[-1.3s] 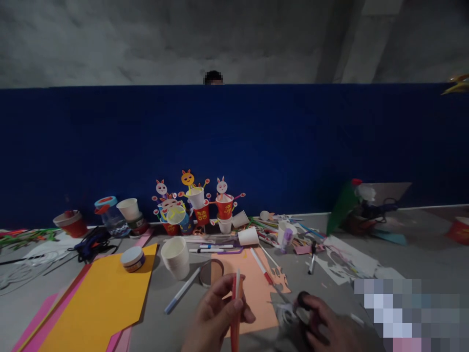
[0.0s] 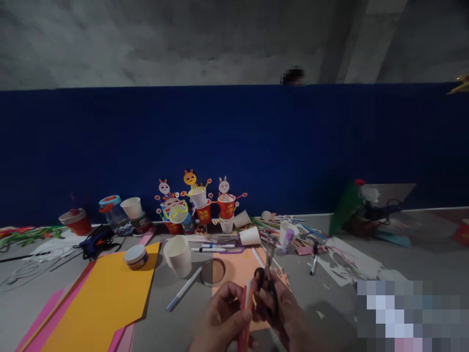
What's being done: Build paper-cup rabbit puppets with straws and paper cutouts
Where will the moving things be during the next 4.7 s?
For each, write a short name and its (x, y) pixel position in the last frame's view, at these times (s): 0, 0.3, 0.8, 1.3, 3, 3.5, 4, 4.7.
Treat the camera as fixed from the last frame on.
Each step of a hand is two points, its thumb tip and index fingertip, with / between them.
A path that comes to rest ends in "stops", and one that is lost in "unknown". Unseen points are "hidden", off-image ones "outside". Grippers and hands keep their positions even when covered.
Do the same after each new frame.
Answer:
black-handled scissors: (268, 279) (266, 282) (264, 279) (259, 283) (269, 276) (267, 274) (258, 293) (256, 302)
bundle of red, white and orange straws: (245, 315) (247, 317) (248, 316) (251, 316) (258, 309) (253, 305) (235, 299) (234, 307)
left hand: (252, 311)/(244, 305) (253, 311)/(244, 307) (250, 315)/(247, 319) (245, 307)/(240, 323) (247, 336)/outside (246, 314)/(242, 320) (241, 295)/(238, 301) (235, 286)/(236, 288)
right hand: (256, 289)/(255, 285) (246, 302)/(259, 286) (245, 296)/(258, 282) (245, 302)/(257, 289) (251, 289)/(263, 276) (247, 289)/(257, 276) (241, 308)/(254, 295) (249, 328)/(257, 308)

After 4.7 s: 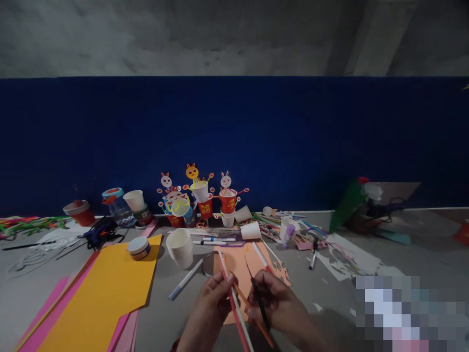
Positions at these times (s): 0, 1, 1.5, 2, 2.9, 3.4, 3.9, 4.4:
black-handled scissors: (256, 294) (310, 290) (314, 297) (322, 311) stops
bundle of red, white and orange straws: (235, 298) (227, 291) (220, 283) (231, 298) (249, 272) (257, 261) (282, 256) (318, 265)
white paper cup: (251, 231) (251, 231) (251, 231) (251, 231) (251, 231) (251, 231) (253, 227) (249, 287)
right hand: (249, 319)/(258, 300) (316, 300)/(316, 305) unknown

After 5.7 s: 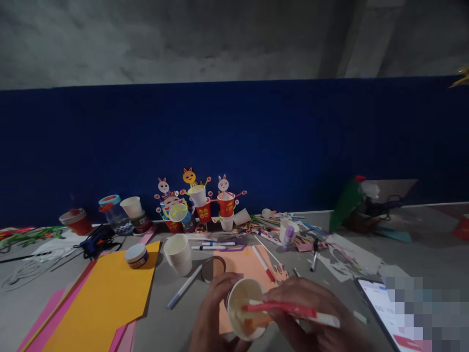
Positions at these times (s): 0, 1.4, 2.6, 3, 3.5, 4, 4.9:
bundle of red, white and orange straws: (287, 311) (269, 282) (268, 290) (267, 280) (261, 281) (253, 274) (246, 266)
white paper cup: (246, 309) (246, 302) (240, 299) (241, 297) (243, 302) (243, 305) (245, 311)
left hand: (248, 323)/(237, 285) (255, 337)/(241, 281) (251, 324)/(235, 279) (252, 321)/(236, 279) (254, 329)/(233, 278) (250, 317)/(243, 283) (246, 325)/(239, 282)
right hand: (271, 302)/(270, 306) (250, 284)/(252, 287) (243, 302)/(245, 290) (260, 292)/(250, 291) (259, 296)/(244, 299) (258, 302)/(250, 299) (248, 282)/(251, 289)

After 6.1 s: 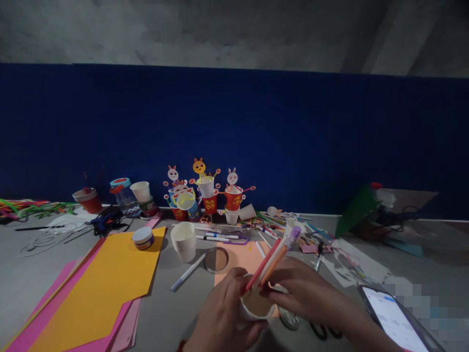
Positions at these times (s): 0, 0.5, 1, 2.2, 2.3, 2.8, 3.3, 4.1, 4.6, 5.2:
bundle of red, white and orange straws: (267, 266) (263, 268) (244, 258) (252, 258) (254, 257) (257, 260) (255, 263) (255, 261) (258, 260) (257, 255)
white paper cup: (255, 304) (250, 303) (244, 310) (245, 298) (246, 298) (248, 302) (249, 305) (249, 301) (249, 297) (247, 289)
left hand: (250, 318)/(255, 281) (249, 319)/(252, 287) (245, 311)/(242, 276) (251, 304)/(241, 273) (253, 307)/(243, 275) (252, 317)/(243, 279) (251, 325)/(245, 285) (254, 311)/(238, 264) (242, 322)/(239, 260) (241, 297)/(242, 267)
right hand: (265, 291)/(260, 296) (257, 299)/(249, 301) (250, 291)/(261, 292) (245, 266)/(248, 264) (244, 262)/(246, 264) (253, 243)/(248, 252) (252, 244)/(247, 257) (249, 251)/(251, 258) (253, 250)/(254, 257) (251, 247)/(251, 258)

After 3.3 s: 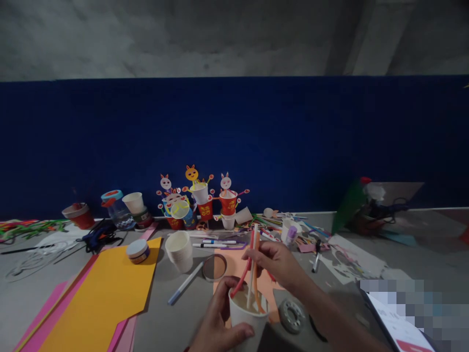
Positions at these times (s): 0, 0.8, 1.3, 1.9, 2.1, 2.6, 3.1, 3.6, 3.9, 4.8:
bundle of red, white and orange straws: (251, 269) (251, 266) (253, 265) (252, 260) (250, 261) (230, 254) (225, 252) (247, 262) (242, 257) (245, 259)
white paper cup: (248, 313) (248, 309) (247, 305) (244, 296) (243, 294) (231, 288) (227, 286) (241, 296) stops
left hand: (250, 335)/(242, 293) (253, 319)/(235, 270) (240, 332)/(236, 266) (238, 305)/(239, 274) (235, 302)/(238, 272) (226, 293)/(227, 274) (222, 290)/(225, 273) (233, 297)/(235, 280) (230, 296)/(233, 277) (234, 298)/(235, 278)
right hand: (246, 250)/(243, 263) (244, 257)/(247, 264) (247, 255)/(250, 262) (245, 253)/(247, 264) (242, 255)/(243, 265) (255, 277)/(262, 293) (260, 278)/(264, 293) (241, 260)/(242, 261) (248, 264)/(248, 263) (233, 264)/(236, 266)

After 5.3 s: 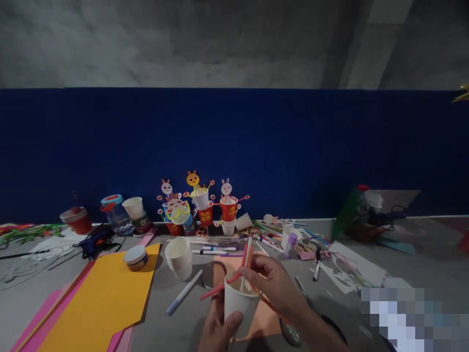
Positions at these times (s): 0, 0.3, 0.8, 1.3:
bundle of red, white and orange straws: (245, 267) (245, 267) (233, 263) (240, 266)
white paper cup: (241, 306) (241, 306) (234, 298) (234, 299)
left hand: (236, 308)/(236, 284) (238, 308)/(237, 285) (229, 300)/(230, 287) (232, 302)/(229, 286)
right hand: (240, 266)/(240, 276) (238, 268)/(241, 279) (252, 283)/(257, 295) (256, 279)/(253, 283)

